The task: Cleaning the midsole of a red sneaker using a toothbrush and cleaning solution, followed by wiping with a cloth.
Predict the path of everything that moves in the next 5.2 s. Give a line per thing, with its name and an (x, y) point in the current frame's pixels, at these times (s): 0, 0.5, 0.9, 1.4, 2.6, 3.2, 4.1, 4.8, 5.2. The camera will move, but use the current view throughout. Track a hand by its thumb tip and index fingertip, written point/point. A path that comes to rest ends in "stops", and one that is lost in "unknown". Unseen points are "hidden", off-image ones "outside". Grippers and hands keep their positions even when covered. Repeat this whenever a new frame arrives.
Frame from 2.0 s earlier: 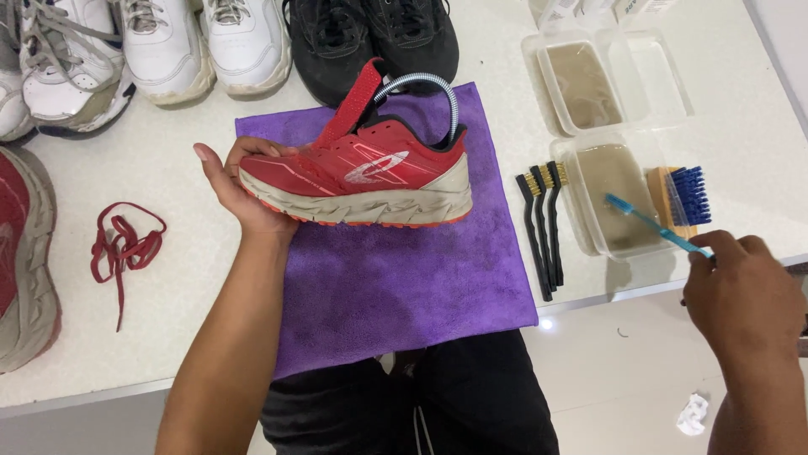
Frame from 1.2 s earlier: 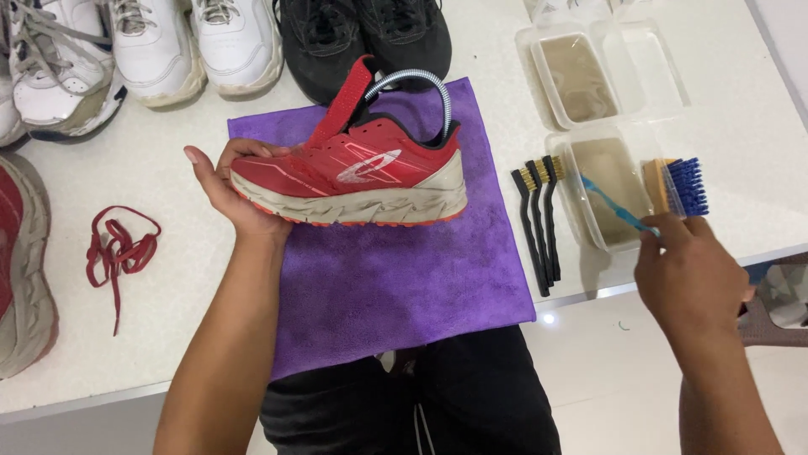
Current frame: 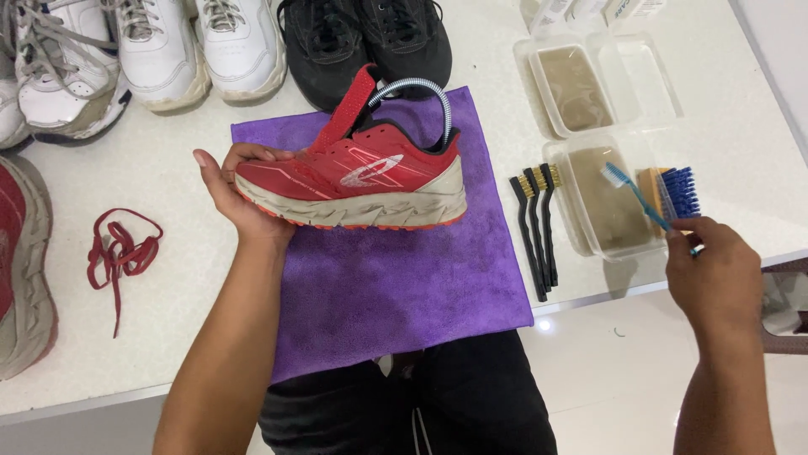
red sneaker without laces: (360, 177) (359, 181) (356, 182) (356, 185) (255, 164) stops
blue toothbrush: (649, 210) (639, 197) (666, 199) (656, 180) (327, 235) (331, 251) (344, 249) (362, 230) (312, 218)
left hand: (199, 154)/(269, 166) (187, 167)/(265, 171) (188, 165)/(265, 170) (174, 178)/(256, 178) (160, 288)/(225, 201) (159, 288)/(228, 204) (147, 295)/(225, 205) (134, 298)/(227, 206) (122, 289)/(218, 203)
right hand: (678, 236)/(671, 230) (680, 229)/(668, 218) (696, 226)/(691, 217) (688, 203)/(686, 196) (365, 239)/(364, 228) (366, 252)/(365, 241) (377, 251)/(376, 239) (386, 243)/(383, 232) (337, 215)/(335, 204)

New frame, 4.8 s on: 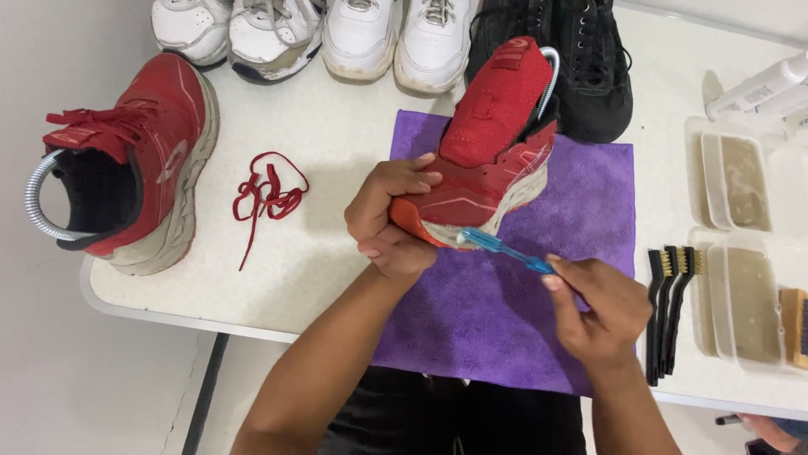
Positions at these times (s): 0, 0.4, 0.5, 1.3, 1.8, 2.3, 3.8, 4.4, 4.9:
red sneaker without laces: (487, 171) (479, 165) (475, 160) (497, 144) (539, 105) (562, 121) (560, 128) (559, 123) (556, 121)
blue toothbrush: (520, 255) (487, 230) (477, 224) (510, 191) (575, 183) (591, 202) (573, 194) (547, 203) (579, 182)
left hand: (348, 258)/(427, 194) (334, 244)/(415, 188) (327, 234)/(408, 182) (445, 223)/(408, 121) (478, 182)/(456, 104) (515, 198)/(499, 157) (512, 197)/(515, 155) (514, 192)/(514, 153) (510, 189)/(508, 149)
right hand: (545, 278)/(542, 265) (516, 236)/(516, 224) (505, 226)/(509, 215) (528, 197)/(531, 193) (588, 195)/(579, 186) (633, 157)/(636, 197) (613, 157)/(613, 195) (592, 162)/(594, 195) (617, 156)/(612, 183)

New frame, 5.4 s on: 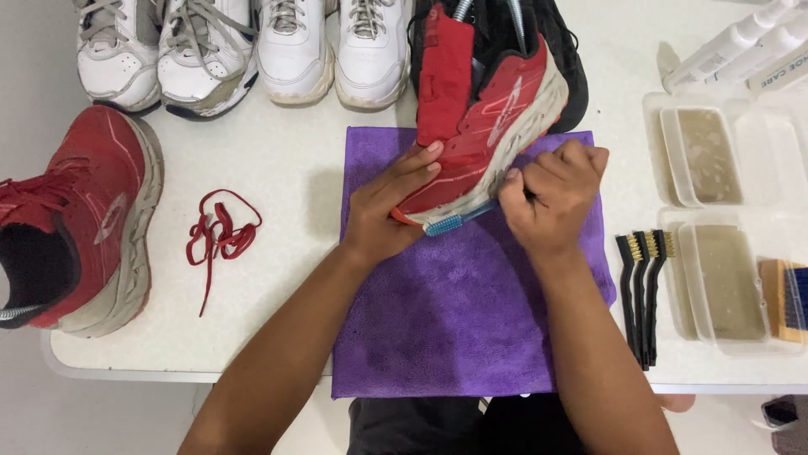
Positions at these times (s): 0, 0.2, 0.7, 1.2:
blue toothbrush: (482, 210) (529, 183) (489, 206) (525, 185)
right hand: (526, 162)/(529, 187) (560, 150)/(557, 179) (529, 160)/(533, 191) (564, 151)/(561, 181)

